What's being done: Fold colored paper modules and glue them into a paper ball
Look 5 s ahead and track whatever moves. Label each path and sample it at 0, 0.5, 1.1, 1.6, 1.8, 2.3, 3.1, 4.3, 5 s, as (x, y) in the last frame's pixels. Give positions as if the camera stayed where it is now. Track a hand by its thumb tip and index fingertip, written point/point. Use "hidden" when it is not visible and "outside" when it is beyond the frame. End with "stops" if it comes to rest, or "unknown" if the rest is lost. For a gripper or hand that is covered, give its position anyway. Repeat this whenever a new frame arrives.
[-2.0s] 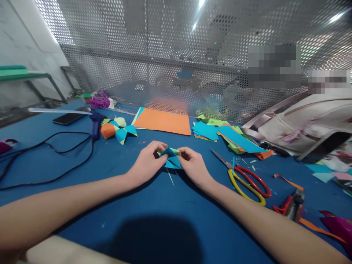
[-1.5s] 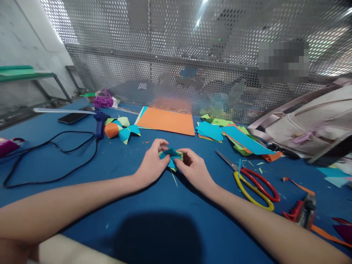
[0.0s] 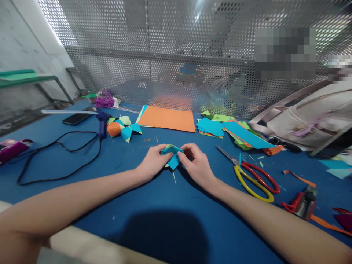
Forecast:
blue and green folded paper module: (173, 155) (174, 157) (172, 154) (175, 157) (175, 155) (176, 155) (174, 162) (142, 160) (119, 177)
left hand: (175, 154)/(177, 154) (178, 154)/(178, 159) (174, 151)/(177, 152) (176, 155)/(180, 153) (175, 155)/(176, 148) (177, 153)/(177, 151) (179, 156)/(177, 160) (146, 152)/(146, 157) (120, 167)/(125, 172)
right hand: (180, 153)/(180, 152) (182, 151)/(180, 153) (187, 145)/(181, 154) (179, 155)/(183, 162) (180, 154)/(186, 161) (180, 154)/(186, 161) (179, 155)/(177, 157) (144, 150)/(147, 153) (106, 128)/(112, 119)

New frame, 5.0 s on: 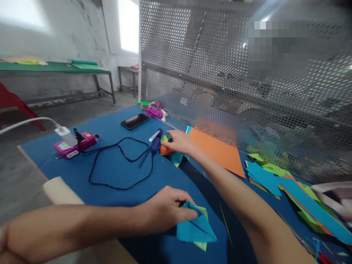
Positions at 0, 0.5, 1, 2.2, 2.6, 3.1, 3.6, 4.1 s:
blue and green folded paper module: (196, 227) (194, 229) (198, 240) (122, 179) (125, 164) (140, 165) (139, 169) (139, 172)
dark blue hot glue gun: (156, 142) (156, 142) (156, 142) hidden (182, 154) (174, 176) (165, 186) (162, 188)
cluster of folded orange, blue and green paper modules: (173, 150) (178, 156) (191, 169) stops
left hand: (200, 216)/(199, 219) (197, 221)/(199, 223) (202, 225)/(200, 231) (121, 170)/(122, 170) (126, 159)/(128, 158) (140, 158)/(143, 160) (139, 162)/(142, 165) (140, 164)/(141, 168)
right hand: (162, 143)/(166, 134) (168, 150)/(171, 150) (185, 151)/(185, 149) unknown

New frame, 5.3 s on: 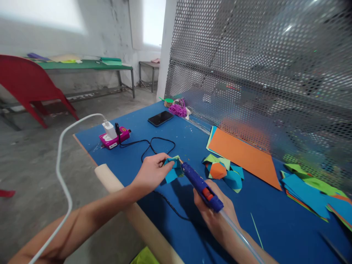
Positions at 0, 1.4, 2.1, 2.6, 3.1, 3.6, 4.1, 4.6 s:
blue and green folded paper module: (174, 169) (166, 177) (176, 201) (184, 209) (185, 212) (184, 214) (181, 215) (181, 218)
dark blue hot glue gun: (202, 188) (200, 160) (197, 164) stops
left hand: (174, 162)/(174, 167) (167, 171)/(166, 172) (174, 192)/(175, 195) (184, 199)/(185, 203) (184, 197)/(182, 209) (183, 196)/(179, 210) (182, 196)/(177, 211) (182, 198)/(175, 214)
right hand: (195, 192)/(195, 193) (196, 162)/(191, 162) (209, 198)/(203, 187) (188, 198)/(188, 200) (190, 202)/(186, 202) (191, 203)/(184, 202) (198, 207)/(181, 204) (196, 213)/(183, 207)

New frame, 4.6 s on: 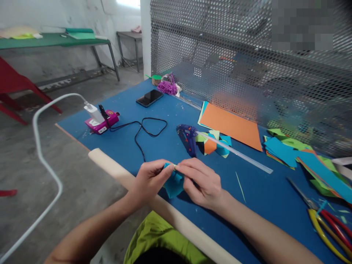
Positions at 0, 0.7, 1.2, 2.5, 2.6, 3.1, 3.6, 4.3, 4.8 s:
blue and green folded paper module: (174, 181) (178, 180) (178, 178) (178, 167) (177, 168) (176, 169) (176, 168) (175, 169) (173, 165)
left hand: (174, 166)/(169, 180) (175, 171)/(182, 172) (176, 170)/(180, 171) (170, 161)/(172, 167) (171, 163)/(172, 168) (171, 162)/(175, 163) (170, 160)/(175, 160) (172, 161)/(178, 163) (171, 157)/(173, 160)
right hand: (186, 175)/(174, 171) (182, 166)/(181, 172) (182, 171)/(179, 173) (181, 166)/(180, 160) (183, 163)/(182, 166) (182, 164)/(180, 165) (184, 164)/(183, 163) (184, 162)/(183, 165) (195, 155)/(190, 155)

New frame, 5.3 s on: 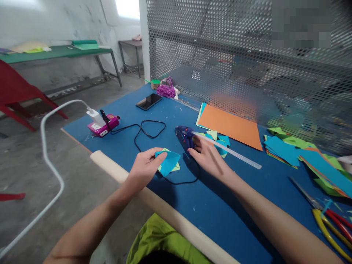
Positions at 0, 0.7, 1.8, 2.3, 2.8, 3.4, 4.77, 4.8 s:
dark blue hot glue gun: (185, 137) (193, 135) (196, 180) (195, 179) (195, 181) (195, 180) (183, 135) (183, 134)
left hand: (167, 154)/(169, 156) (165, 155)/(164, 155) (164, 155)/(166, 158) (164, 156)/(166, 158) (164, 156)/(166, 158) (164, 156)/(166, 159) (161, 158)/(162, 159) (160, 159)/(162, 159)
right hand: (190, 149)/(187, 140) (190, 147)/(189, 141) (190, 185)/(190, 184) stops

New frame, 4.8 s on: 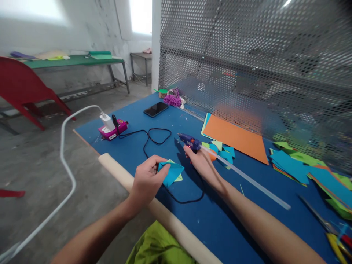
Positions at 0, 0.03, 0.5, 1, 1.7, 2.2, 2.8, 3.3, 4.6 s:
blue and green folded paper module: (171, 172) (171, 172) (173, 176) (179, 185) (182, 189) (181, 189) (179, 188) (183, 184) (174, 177)
left hand: (168, 164)/(169, 165) (168, 165)/(169, 166) (168, 168)/(169, 169) (179, 175)/(180, 178) (180, 176)/(181, 178) (179, 176)/(179, 180) (179, 179)/(183, 184) (174, 174)/(177, 175) (174, 169)/(172, 169)

